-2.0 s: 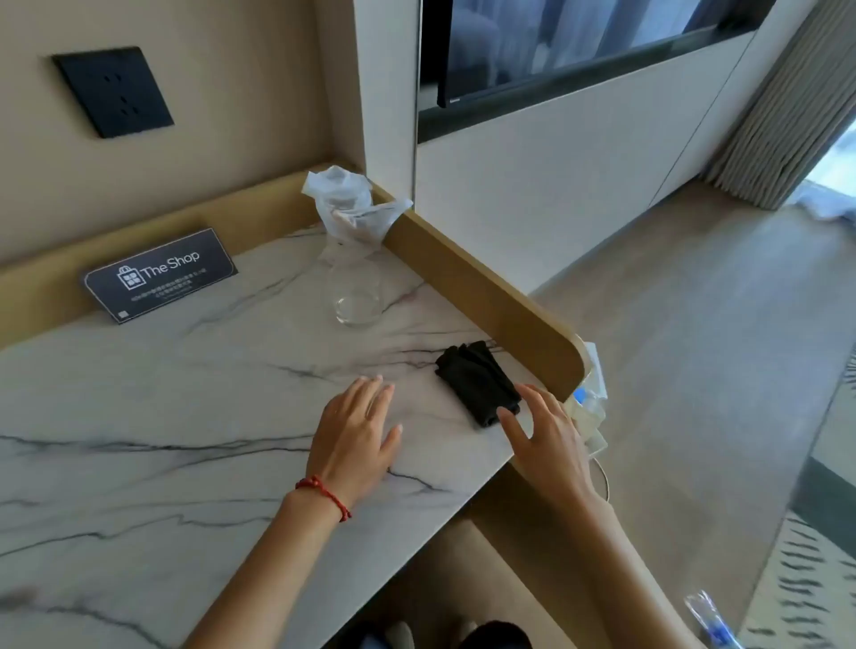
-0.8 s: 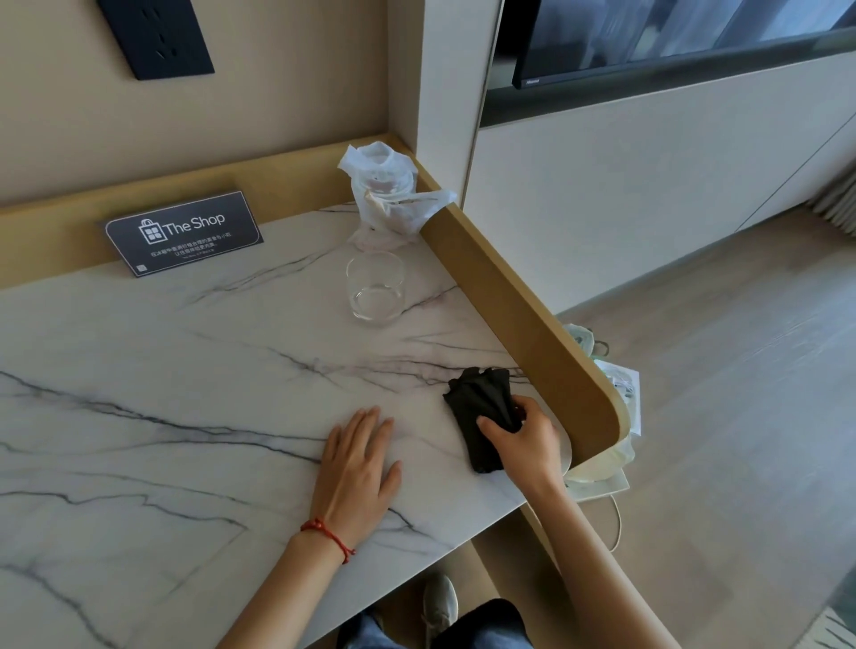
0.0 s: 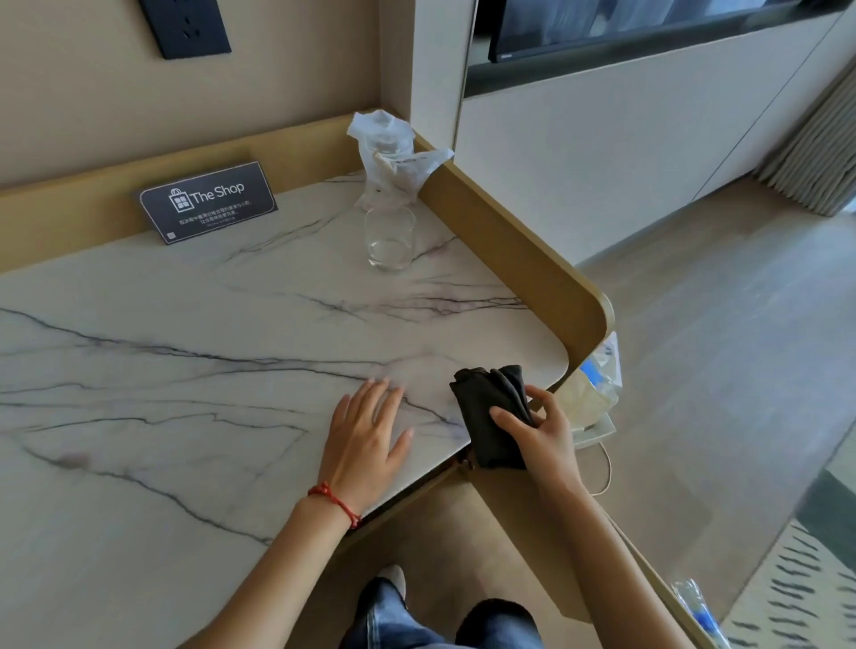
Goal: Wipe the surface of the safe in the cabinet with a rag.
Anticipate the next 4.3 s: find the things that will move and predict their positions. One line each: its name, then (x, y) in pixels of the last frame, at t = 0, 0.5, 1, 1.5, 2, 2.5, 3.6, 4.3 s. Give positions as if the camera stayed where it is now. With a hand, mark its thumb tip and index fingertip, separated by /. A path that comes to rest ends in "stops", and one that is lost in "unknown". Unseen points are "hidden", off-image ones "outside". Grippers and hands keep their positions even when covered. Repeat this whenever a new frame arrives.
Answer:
dark gray rag: (491, 415) (559, 528) (522, 588) (464, 551) (429, 518) (402, 487) (354, 496) (396, 488)
left hand: (411, 419)/(396, 397) (448, 580)/(417, 541) outside/(361, 607) (363, 601)/(344, 570) (361, 561)/(344, 536) (338, 538)/(328, 522) (329, 530)/(317, 526) (328, 533)/(320, 526)
right hand: (493, 404)/(512, 381) (566, 525)/(566, 475) (524, 588)/(530, 528) (464, 551)/(471, 508) (427, 522)/(436, 494) (401, 495)/(417, 485) (356, 508)/(365, 501) (390, 502)/(404, 485)

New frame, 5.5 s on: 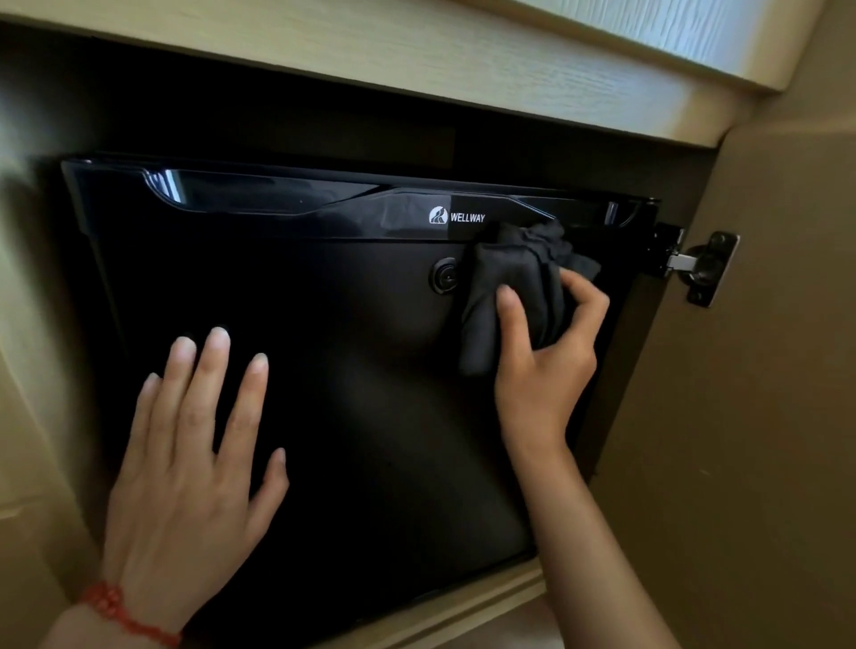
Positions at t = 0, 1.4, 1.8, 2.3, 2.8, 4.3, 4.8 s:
dark gray rag: (522, 288) (583, 298) (555, 456) (487, 465) (433, 449) (379, 489) (369, 491)
left hand: (276, 436)/(248, 348) (316, 454)/(301, 367) (312, 476)/(298, 388) (277, 527)/(268, 440) (250, 540)/(238, 454) (108, 575)/(91, 484) (187, 615)/(185, 525)
right hand: (505, 291)/(552, 272) (569, 296)/(604, 279) (543, 452)/(563, 435) (475, 470)/(506, 460) (423, 461)/(456, 436) (361, 494)/(409, 483) (359, 506)/(391, 481)

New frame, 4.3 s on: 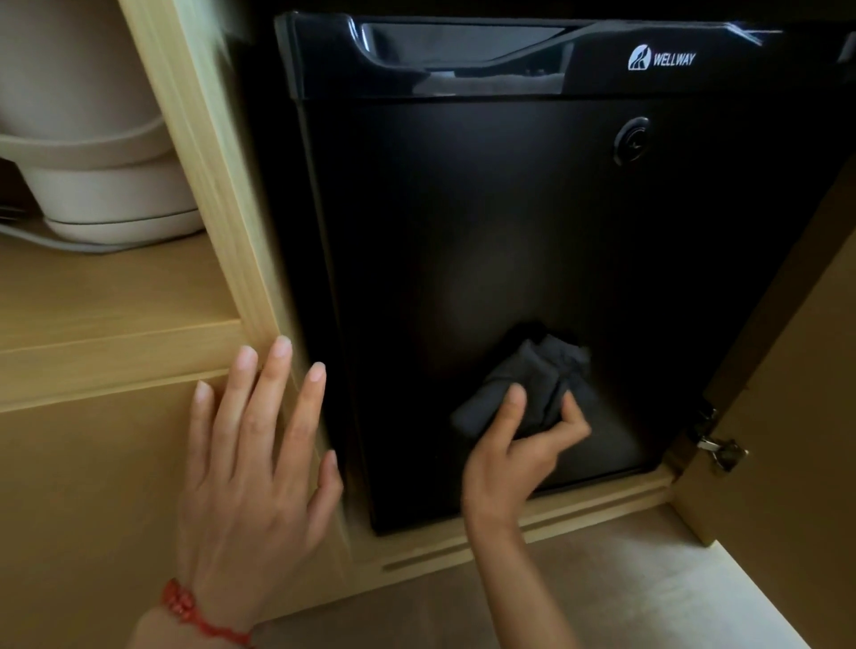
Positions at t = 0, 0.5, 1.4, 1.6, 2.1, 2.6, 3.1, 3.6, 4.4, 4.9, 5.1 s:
dark gray rag: (528, 384) (521, 387) (524, 436) (556, 435) (662, 403) (647, 461) (645, 505) (652, 523) outside hidden hidden
left hand: (321, 431)/(303, 354) (381, 470)/(374, 397) (422, 462)/(423, 393) (421, 470)/(422, 403) (450, 482)/(445, 412) (453, 484)/(448, 415) (504, 518)/(474, 452) (520, 540)/(480, 482) (836, 439)/(732, 354) unknown
right hand: (516, 385)/(553, 382) (510, 399)/(535, 379) (492, 445)/(514, 430) (540, 432)/(564, 418) (649, 398)/(681, 394) (630, 454)/(656, 450) (616, 481)/(647, 471) (623, 488)/(652, 471) outside unknown

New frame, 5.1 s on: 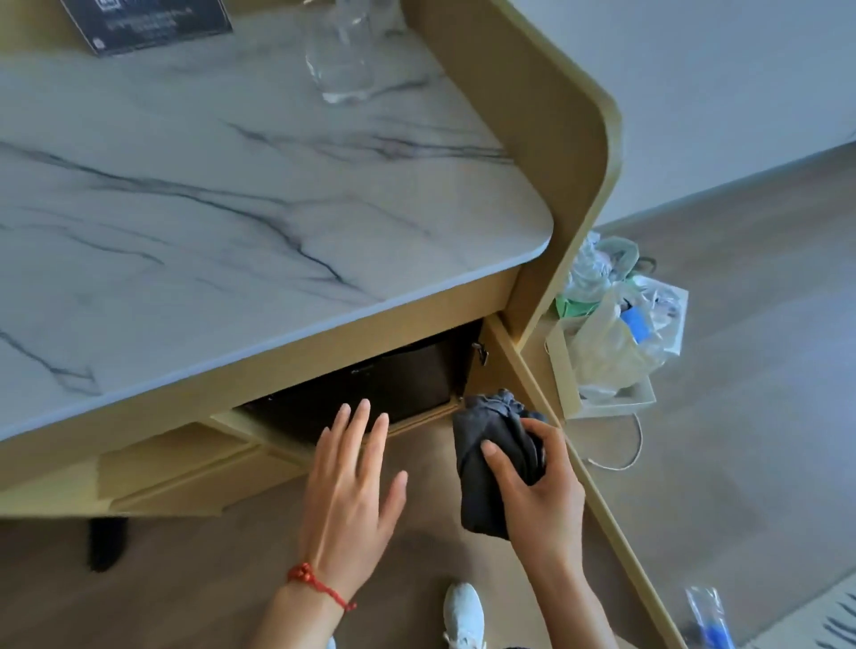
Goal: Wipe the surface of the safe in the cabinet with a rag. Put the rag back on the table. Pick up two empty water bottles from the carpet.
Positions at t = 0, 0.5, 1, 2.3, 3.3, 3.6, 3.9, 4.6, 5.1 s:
dark gray rag: (495, 460) (487, 317) (393, 138) (342, 160) hidden hidden hidden hidden hidden
left hand: (401, 457)/(382, 416) (344, 348)/(312, 303) (269, 200)/(261, 207) outside outside unknown
right hand: (487, 442)/(513, 418) (479, 316)/(500, 283) (410, 159)/(434, 136) (104, 397)/(117, 357) outside outside unknown

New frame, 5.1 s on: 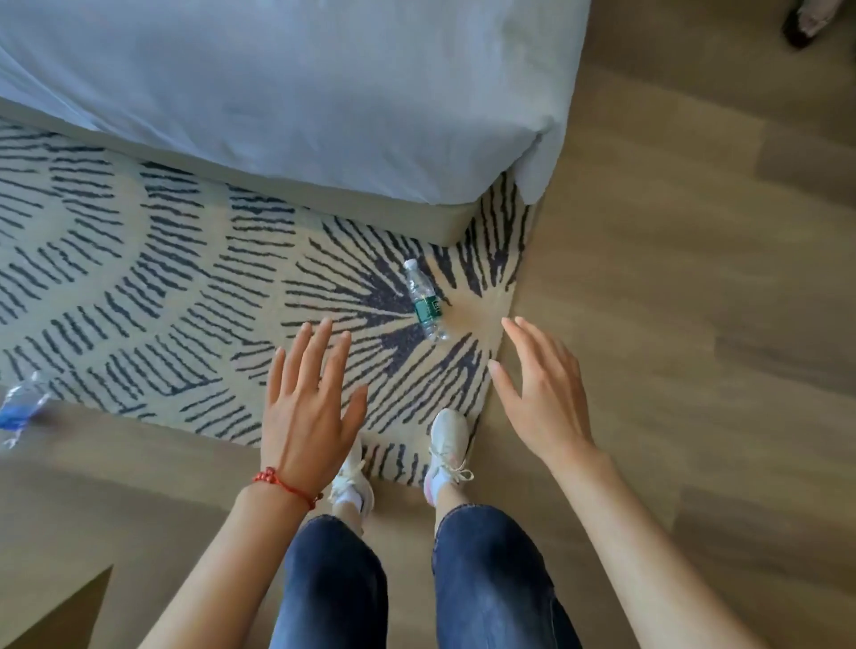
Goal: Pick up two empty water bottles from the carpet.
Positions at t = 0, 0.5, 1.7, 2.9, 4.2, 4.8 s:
green-label plastic bottle: (425, 301) (425, 301) (360, 302) outside outside (45, 366)
left hand: (362, 381)/(341, 335) (377, 320)/(363, 299) (296, 348)/(279, 328) outside outside (8, 389)/(7, 387)
right hand: (494, 361)/(506, 320) (436, 298)/(446, 276) (340, 291)/(359, 265) outside outside outside/(47, 337)

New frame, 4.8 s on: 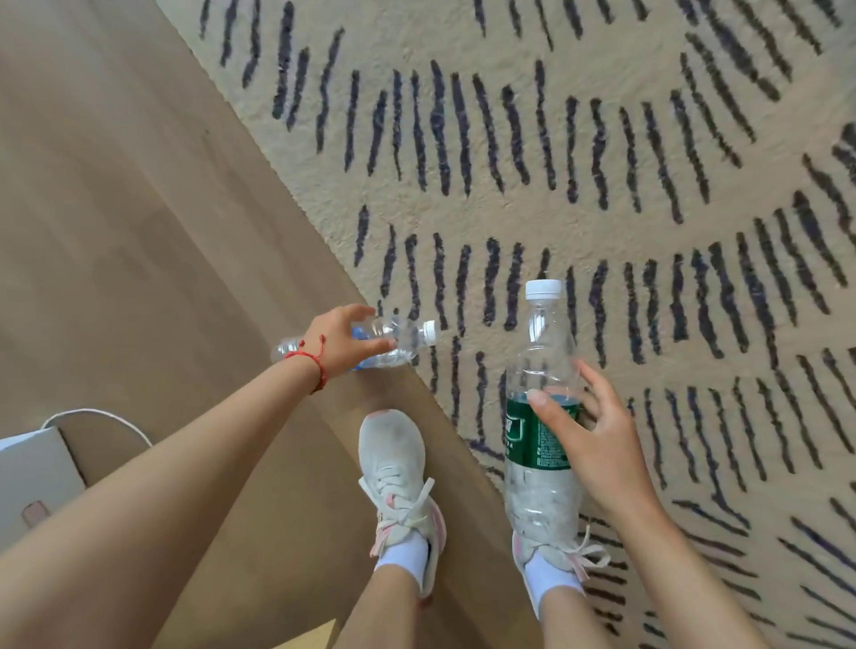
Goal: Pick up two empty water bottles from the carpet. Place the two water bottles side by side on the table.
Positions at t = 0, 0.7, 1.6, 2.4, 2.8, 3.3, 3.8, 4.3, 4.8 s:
green-label plastic bottle: (543, 422) (519, 395) (577, 574) hidden hidden hidden hidden hidden hidden
blue-label plastic bottle: (361, 344) (384, 377) (188, 494) hidden hidden hidden hidden hidden hidden
left hand: (395, 339)/(375, 309) (419, 343)/(394, 334) unknown
right hand: (524, 395)/(563, 351) (501, 366)/(538, 329) unknown

